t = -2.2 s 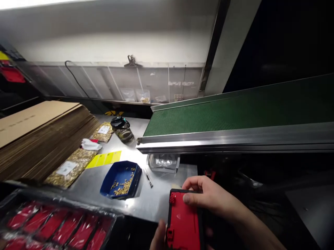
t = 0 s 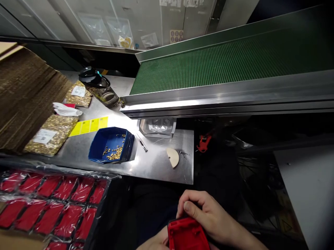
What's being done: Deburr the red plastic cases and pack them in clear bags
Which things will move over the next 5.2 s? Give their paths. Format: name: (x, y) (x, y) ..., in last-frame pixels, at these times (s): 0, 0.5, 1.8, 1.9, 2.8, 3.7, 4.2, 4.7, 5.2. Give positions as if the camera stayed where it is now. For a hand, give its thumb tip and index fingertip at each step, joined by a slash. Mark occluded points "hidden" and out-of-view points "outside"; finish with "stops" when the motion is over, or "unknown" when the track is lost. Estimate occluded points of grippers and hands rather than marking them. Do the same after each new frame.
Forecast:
red and black plastic case: (188, 237) (188, 237) (184, 233) (184, 233) (184, 241) (185, 244) outside (191, 248) outside
metal nail clipper: (183, 153) (183, 153) (183, 153) (183, 153) (188, 157) (172, 221) (178, 223) (182, 218) (175, 227)
left hand: (188, 233)/(202, 223) (185, 225)/(197, 218) unknown
right hand: (181, 205)/(179, 217) (189, 197)/(191, 217) (196, 195)/(195, 212) (198, 179)/(199, 184) (191, 160)/(191, 158) (189, 231)/(181, 218) (193, 234)/(185, 225) (201, 227)/(193, 219) (194, 240)/(185, 224)

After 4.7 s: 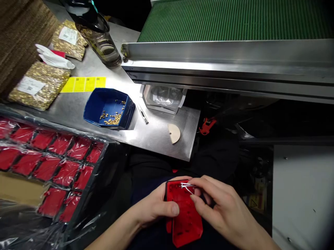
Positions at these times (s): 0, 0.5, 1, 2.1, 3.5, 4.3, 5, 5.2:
red and black plastic case: (184, 212) (183, 214) (185, 223) (182, 217) (180, 208) (181, 208) (186, 208) (186, 207)
metal nail clipper: (187, 187) (179, 194) (181, 200) (185, 180) (176, 192) (176, 192) (179, 191) (181, 183)
left hand: (178, 213)/(193, 180) (182, 224)/(191, 182) (185, 231)/(196, 189) (175, 218)/(191, 183) (184, 227)/(187, 175) (186, 225)/(188, 175) (189, 222)/(190, 176) (186, 219)/(190, 176)
right hand: (196, 196)/(189, 189) (188, 206)/(181, 192) (193, 212)/(183, 202) (199, 191)/(190, 178) (185, 202)/(175, 202) (185, 204)/(179, 196) (189, 201)/(180, 191) (193, 194)/(182, 187)

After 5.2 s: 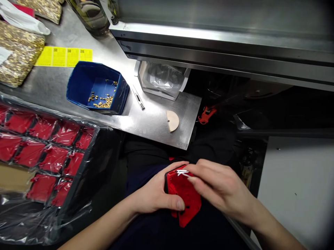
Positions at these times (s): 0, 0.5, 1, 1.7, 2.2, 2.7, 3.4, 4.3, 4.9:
red and black plastic case: (183, 195) (183, 195) (183, 198) (184, 198) (184, 197) (180, 192) (159, 187) (180, 164) (177, 172)
metal nail clipper: (183, 173) (182, 177) (182, 184) (182, 184) (182, 184) (207, 129) (181, 113) (185, 107) (185, 107)
left hand: (185, 207)/(188, 165) (186, 208)/(188, 166) (190, 213)/(190, 167) (189, 215)/(190, 167) (190, 213)/(190, 167) (173, 192)/(182, 162) (165, 182)/(164, 160) (179, 157)/(182, 145) (167, 150)/(184, 155)
right hand: (192, 182)/(181, 175) (189, 188)/(180, 181) (187, 195)/(187, 193) (186, 195)/(181, 187) (189, 193)/(181, 184) (209, 134)/(207, 134) (185, 114)/(189, 111) (179, 171)/(179, 179) (175, 172)/(173, 178)

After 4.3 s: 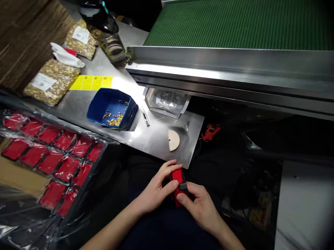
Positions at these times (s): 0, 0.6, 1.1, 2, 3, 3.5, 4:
red and black plastic case: (178, 186) (175, 195) (178, 199) (180, 199) (180, 188) (196, 186) (153, 213)
left hand: (177, 179)/(182, 166) (166, 171)/(184, 176) (177, 187)/(186, 181) (186, 197)/(188, 182) (181, 164)/(189, 167) (180, 186)/(184, 163) (141, 187)/(154, 181)
right hand: (177, 195)/(177, 203) (172, 195)/(171, 201) (182, 186)/(187, 209) (194, 179)/(192, 199) (180, 187)/(180, 195) (204, 170)/(188, 172) (172, 141)/(179, 134)

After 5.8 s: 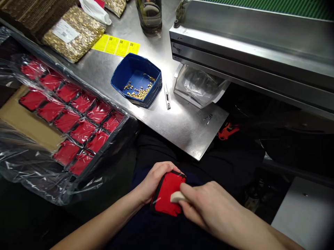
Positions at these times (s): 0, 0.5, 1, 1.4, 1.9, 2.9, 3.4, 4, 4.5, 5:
red and black plastic case: (169, 194) (167, 193) (162, 189) (165, 189) (164, 190) (159, 190) (163, 192) (166, 193) (153, 165) (152, 167)
beige half-round pad: (177, 197) (177, 196) (182, 181) (172, 191) (175, 187) (158, 184) (164, 181) (186, 133) stops
orange air blow gun: (228, 131) (228, 131) (228, 131) (228, 131) (228, 131) (228, 131) (228, 131) (224, 131) (223, 142) (178, 175)
left hand: (175, 166)/(182, 176) (173, 165)/(181, 176) (166, 161)/(174, 169) (168, 162)/(175, 169) (170, 162)/(176, 171) (167, 161)/(171, 174) (168, 160)/(172, 173) (158, 178)/(173, 163) (148, 155)/(153, 146) (148, 160)/(152, 149)
right hand: (183, 202)/(189, 207) (182, 200)/(187, 205) (189, 187)/(189, 190) (177, 195)/(182, 201) (176, 190)/(183, 196) (163, 191)/(169, 194) (169, 184)/(175, 187) (229, 132)/(225, 125) (232, 144)/(222, 136) (188, 181)/(189, 180)

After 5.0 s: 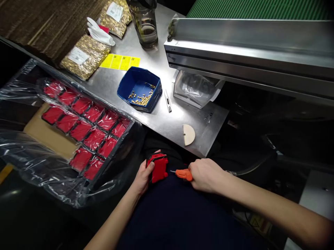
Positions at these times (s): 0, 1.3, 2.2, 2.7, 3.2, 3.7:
red and black plastic case: (158, 167) (175, 169) (174, 135) (176, 130) stops
orange air blow gun: (184, 174) (205, 171) (223, 130) (222, 129) (231, 126) (231, 126)
left hand: (154, 160)/(158, 151) (177, 184)/(182, 151) (174, 126)/(173, 123) (199, 97)/(197, 98) unknown
right hand: (194, 179)/(195, 178) (206, 177)/(215, 181) (230, 130)/(224, 123) (231, 130)/(223, 121) (240, 163)/(234, 157) (238, 157)/(233, 154)

